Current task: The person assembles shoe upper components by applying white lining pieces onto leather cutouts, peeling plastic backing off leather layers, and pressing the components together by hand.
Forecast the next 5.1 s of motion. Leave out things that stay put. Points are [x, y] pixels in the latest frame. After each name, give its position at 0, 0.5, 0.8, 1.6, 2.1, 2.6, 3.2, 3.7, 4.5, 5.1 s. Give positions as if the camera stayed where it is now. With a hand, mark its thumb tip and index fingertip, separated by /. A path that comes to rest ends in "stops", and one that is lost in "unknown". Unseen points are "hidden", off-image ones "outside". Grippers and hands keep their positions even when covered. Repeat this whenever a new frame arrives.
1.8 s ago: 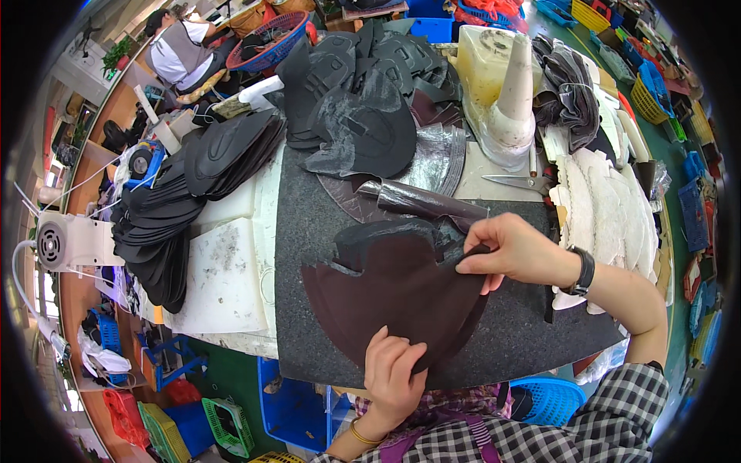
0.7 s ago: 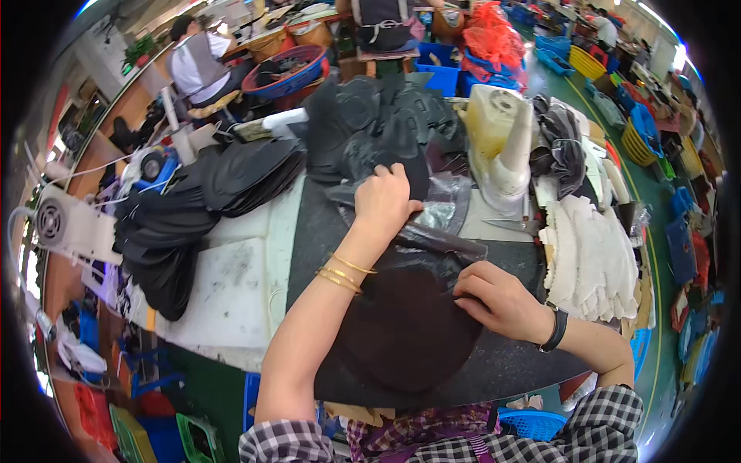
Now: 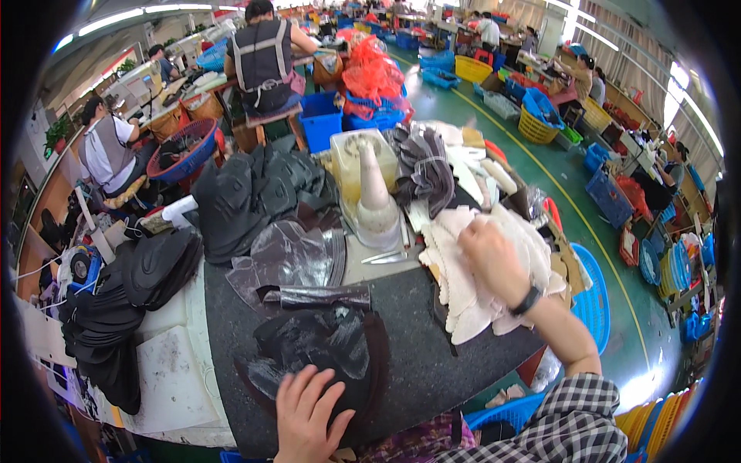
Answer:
white serrated toe lining: [486, 249] [428, 390] [415, 398] [352, 438] [353, 453] [370, 446] [330, 406] [333, 403] [315, 412] [315, 412]
tan backing paper: hidden hidden hidden [350, 441] [355, 426] outside [325, 462] stops
maroon lining with glossy back: [318, 296] [318, 296] [318, 296] [318, 296] [318, 296] [318, 296] [318, 296] [318, 296] [282, 355] [302, 369]
left hand: [347, 401]/[341, 379] [363, 411]/[369, 415] [349, 411]/[354, 415] [301, 423]/[328, 432] [328, 427]/[334, 439] [241, 458]/[248, 462] [294, 406]/[285, 403] [309, 416]/[301, 411] [276, 352]/[299, 325] [289, 424]/[308, 416]
right hand: [468, 258]/[463, 244] [375, 400]/[377, 389] [357, 402]/[363, 390] [375, 427]/[353, 425] [365, 431]/[345, 430] [431, 443]/[419, 445] [370, 391]/[379, 384] [374, 387]/[378, 376] [302, 345]/[295, 335] [289, 319]/[282, 333]

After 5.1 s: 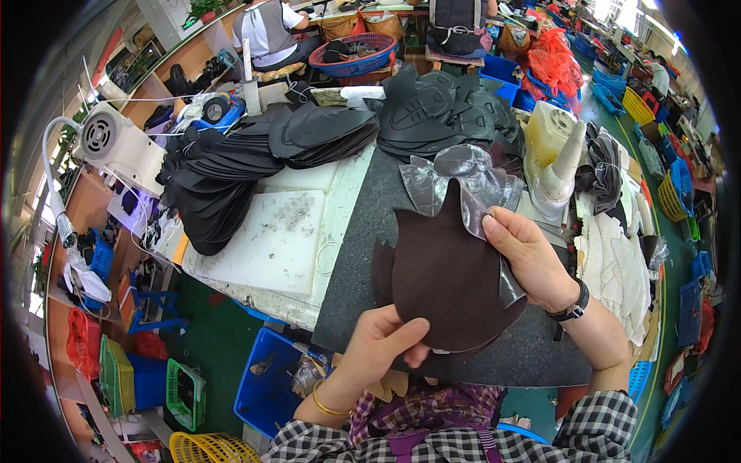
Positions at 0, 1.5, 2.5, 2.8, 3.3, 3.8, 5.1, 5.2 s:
maroon lining with glossy back: [452, 275] [460, 299] [424, 311] [453, 290] [446, 325] [443, 307] [446, 302] [443, 297]
left hand: [421, 321]/[438, 322] [393, 320]/[467, 327] [360, 286]/[423, 241] [419, 263]/[459, 237] [405, 293]/[405, 287] [408, 258]/[398, 266] [433, 331]/[427, 311] [427, 323]/[414, 299]
right hand: [485, 220]/[465, 231] [465, 361]/[468, 346] [500, 333]/[489, 313] [520, 317]/[488, 303] [489, 322]/[484, 318] [483, 302]/[497, 303] [480, 322]/[471, 294] [474, 293]/[476, 251]

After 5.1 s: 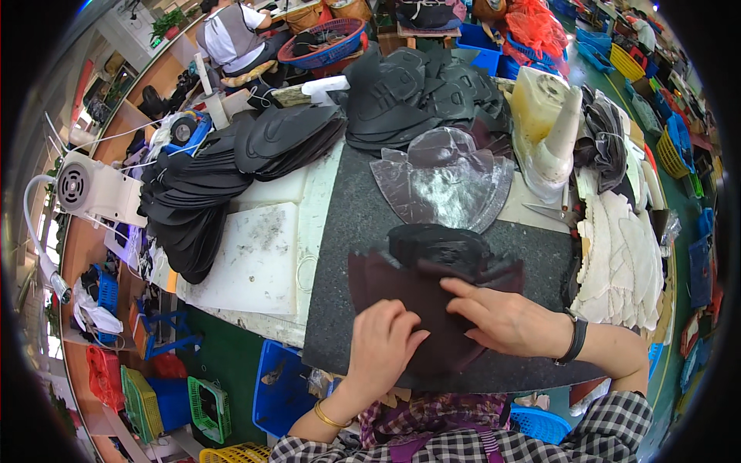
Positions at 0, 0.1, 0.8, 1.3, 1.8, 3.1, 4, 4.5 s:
stack of assembled shoe uppers: [437, 301] [437, 301] [420, 294] [244, 232] [264, 251] stops
maroon lining with glossy back: [443, 179] [443, 179] [443, 179] [434, 207] [438, 194] stops
black leather shoe upper: hidden hidden hidden [381, 105] [381, 98] [479, 296] [460, 293] [460, 293]
white serrated toe lining: hidden hidden hidden hidden hidden [615, 239] [509, 356] [451, 380]
left hand: [424, 342]/[414, 323] [418, 332]/[400, 311] [394, 342]/[373, 298] [238, 284]/[229, 254] [378, 137]/[375, 125] [487, 368]/[482, 344] [464, 357]/[480, 354] [381, 336]/[407, 338]
right hand: [474, 331]/[460, 303] [464, 300]/[461, 255] [449, 292]/[420, 247] [416, 174]/[416, 179] [401, 153]/[395, 140] [622, 235]/[627, 219] [481, 346]/[470, 332] [489, 397]/[486, 387]

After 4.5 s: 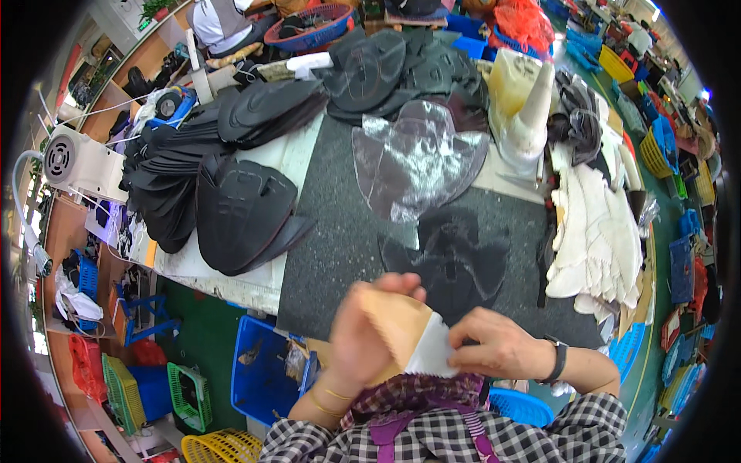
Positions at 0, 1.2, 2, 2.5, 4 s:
maroon lining with glossy back: [417, 162] [417, 162] [396, 198] [385, 285] [407, 309]
white serrated toe lining: [428, 345] [427, 308] [419, 314] stops
tan backing paper: [391, 328] [338, 366] stops
left hand: [357, 295]/[382, 298] [398, 295]/[375, 289] [354, 182]/[389, 176] [355, 273]/[364, 281] [356, 293]/[428, 290]
right hand: [467, 366]/[464, 355] [463, 236]/[469, 222] [423, 219]/[394, 177] [405, 315]/[365, 264] [421, 371]/[423, 357]

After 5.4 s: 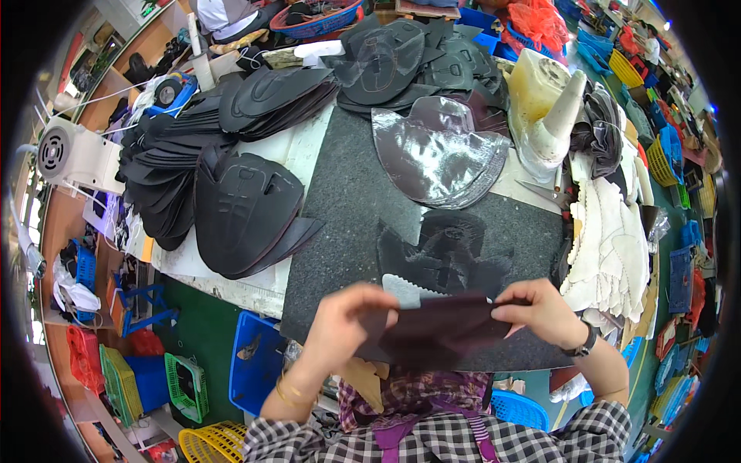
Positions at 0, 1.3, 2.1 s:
maroon lining with glossy back: [438, 330] [430, 287] [427, 295]
left hand: [389, 319]/[394, 313] [453, 355]/[439, 313] [409, 353]/[422, 343]
right hand: [497, 314]/[493, 312] [480, 276]/[480, 269] [486, 282]/[494, 284]

